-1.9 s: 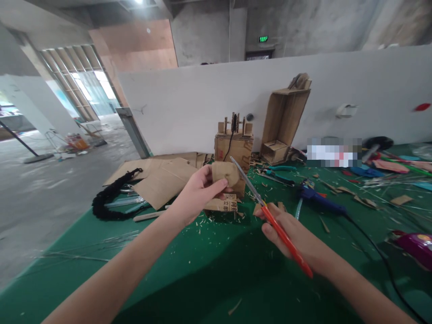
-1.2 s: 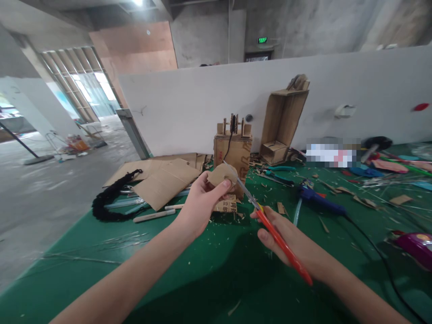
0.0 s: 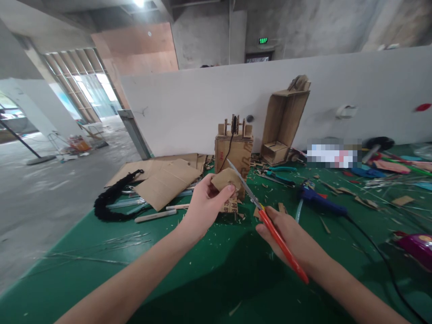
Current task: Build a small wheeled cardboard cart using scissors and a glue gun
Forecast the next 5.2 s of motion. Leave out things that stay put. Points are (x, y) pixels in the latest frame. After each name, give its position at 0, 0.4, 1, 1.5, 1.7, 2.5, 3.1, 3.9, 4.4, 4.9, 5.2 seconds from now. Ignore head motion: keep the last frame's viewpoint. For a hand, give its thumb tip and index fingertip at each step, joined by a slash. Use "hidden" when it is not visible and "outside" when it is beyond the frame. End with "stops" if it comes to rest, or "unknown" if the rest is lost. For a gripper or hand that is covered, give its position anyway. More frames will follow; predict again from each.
left hand: (236, 184)/(232, 181) (235, 184)/(231, 182) (234, 183)/(228, 180) (226, 179)/(226, 172) (229, 186)/(229, 175) (227, 177)/(228, 175) (228, 178)/(227, 181) (236, 182)/(236, 184) (234, 181)/(235, 181) (236, 186)/(236, 189) (234, 185)/(233, 189)
right hand: (253, 223)/(258, 226) (254, 222)/(257, 222) (255, 226)/(257, 225) (257, 227)/(256, 221) (257, 228)/(256, 223) (257, 225)/(263, 228) (258, 221)/(262, 223) (258, 222)/(264, 230) (260, 224)/(265, 228) (260, 226)/(269, 234) (260, 224)/(270, 230)

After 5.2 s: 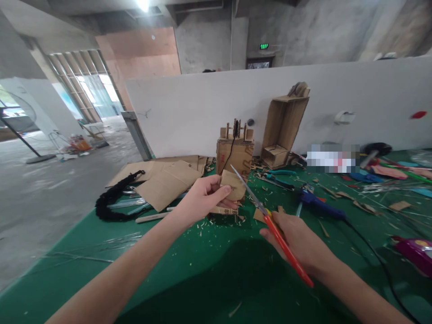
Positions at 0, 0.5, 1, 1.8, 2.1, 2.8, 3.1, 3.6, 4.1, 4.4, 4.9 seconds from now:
left hand: (236, 187)/(235, 191) (235, 183)/(233, 187) (238, 185)/(232, 192) (237, 187)/(233, 189) (240, 191)/(237, 192) (239, 188)/(236, 190) (238, 186)/(235, 191) (238, 186)/(237, 191) (233, 181)/(230, 182) (240, 188)/(235, 190) (238, 186)/(235, 187)
right hand: (261, 227)/(270, 233) (264, 235)/(260, 230) (260, 228)/(269, 236) (256, 229)/(266, 238) (260, 229)/(267, 236) (259, 224)/(271, 235) (258, 228)/(266, 236) (262, 223)/(274, 236) (261, 232)/(258, 225) (260, 229)/(259, 226) (261, 229)/(264, 232)

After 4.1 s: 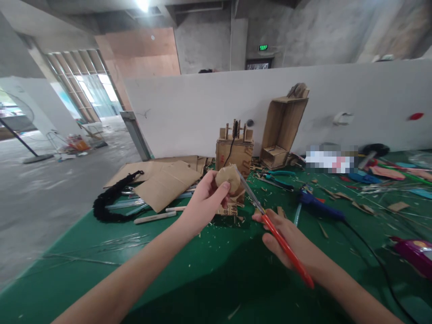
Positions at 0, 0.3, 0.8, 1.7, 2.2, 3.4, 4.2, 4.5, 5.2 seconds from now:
small cardboard piece: (228, 179) (233, 185) (232, 185) (232, 186) stops
left hand: (231, 182)/(228, 183) (239, 188)/(234, 190) (236, 186)/(233, 188) (236, 188)/(235, 188) (235, 188)/(233, 192) (238, 190)/(234, 188) (242, 193)/(237, 194) (238, 191)/(234, 190) (236, 196)/(237, 192)
right hand: (260, 233)/(257, 226) (259, 230)/(257, 227) (260, 230)/(263, 233) (258, 225)/(269, 236) (259, 227)/(273, 240) (255, 232)/(262, 235) (258, 228)/(267, 234) (262, 236)/(258, 233) (261, 246)/(254, 218)

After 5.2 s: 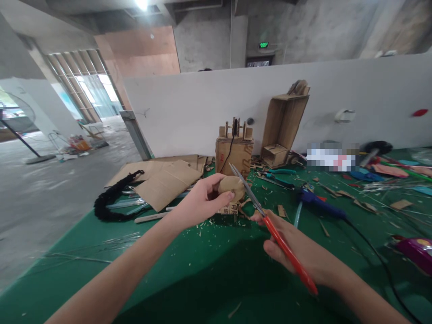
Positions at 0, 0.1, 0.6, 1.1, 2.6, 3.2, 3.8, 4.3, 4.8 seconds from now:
red-handled scissors: (267, 221) (267, 221) (268, 218) (272, 212) (268, 216) (266, 215) (267, 216) (267, 217) (272, 212)
left hand: (235, 194)/(236, 190) (236, 195)/(236, 192) (236, 194)/(235, 193) (233, 186)/(231, 182) (236, 184)/(235, 188) (231, 181)/(229, 184) (235, 186)/(233, 187) (235, 187)/(234, 187) (233, 185)/(229, 185)
right hand: (261, 244)/(254, 216) (260, 241)/(254, 219) (263, 227)/(273, 234) (262, 224)/(269, 234) (260, 223)/(273, 233) (259, 228)/(262, 228) (258, 226)/(266, 226) (260, 223)/(271, 231) (262, 222)/(266, 231)

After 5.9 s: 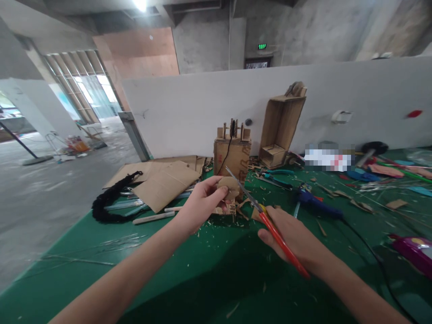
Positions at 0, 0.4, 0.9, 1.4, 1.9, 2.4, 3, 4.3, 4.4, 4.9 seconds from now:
small cardboard piece: (228, 187) (228, 187) (230, 189) (226, 180) (228, 182) (231, 185) (230, 186) (236, 192) (234, 188) (227, 182)
left hand: (232, 188)/(235, 187) (232, 188)/(236, 188) (232, 188)/(236, 189) (227, 182)/(226, 180) (230, 183)/(230, 181) (231, 187)/(233, 184) (231, 188)/(233, 185) (237, 193)/(239, 190) (235, 189)/(236, 187) (233, 187)/(226, 182)
right hand: (256, 229)/(260, 226) (255, 226)/(260, 224) (258, 224)/(266, 232) (258, 227)/(265, 235) (256, 229)/(258, 227) (255, 226)/(260, 226) (256, 223)/(264, 230) (258, 223)/(269, 231) (257, 224)/(267, 232) (258, 227)/(260, 227)

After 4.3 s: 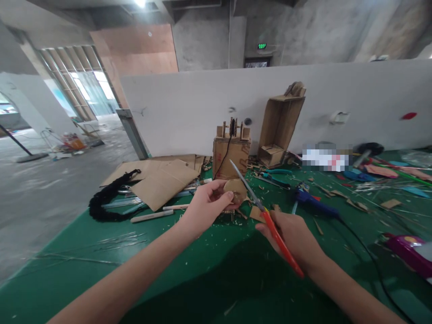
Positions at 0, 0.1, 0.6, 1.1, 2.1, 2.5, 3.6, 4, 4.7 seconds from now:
small cardboard piece: (235, 191) (233, 187) (227, 181) (229, 183) (232, 186) (231, 185) (231, 184) (230, 183) (225, 180)
left hand: (237, 191)/(239, 189) (234, 188)/(236, 185) (232, 185)/(226, 180) (231, 186)/(221, 181) (233, 190)/(222, 188) (231, 188)/(222, 186) (232, 186)/(226, 183) (230, 186)/(227, 183) (226, 180)/(227, 175)
right hand: (256, 221)/(267, 230) (256, 222)/(266, 230) (257, 225)/(259, 225) (257, 227)/(258, 226) (256, 222)/(267, 230) (258, 222)/(272, 233) (255, 222)/(266, 228) (258, 222)/(271, 232) (256, 224)/(259, 223)

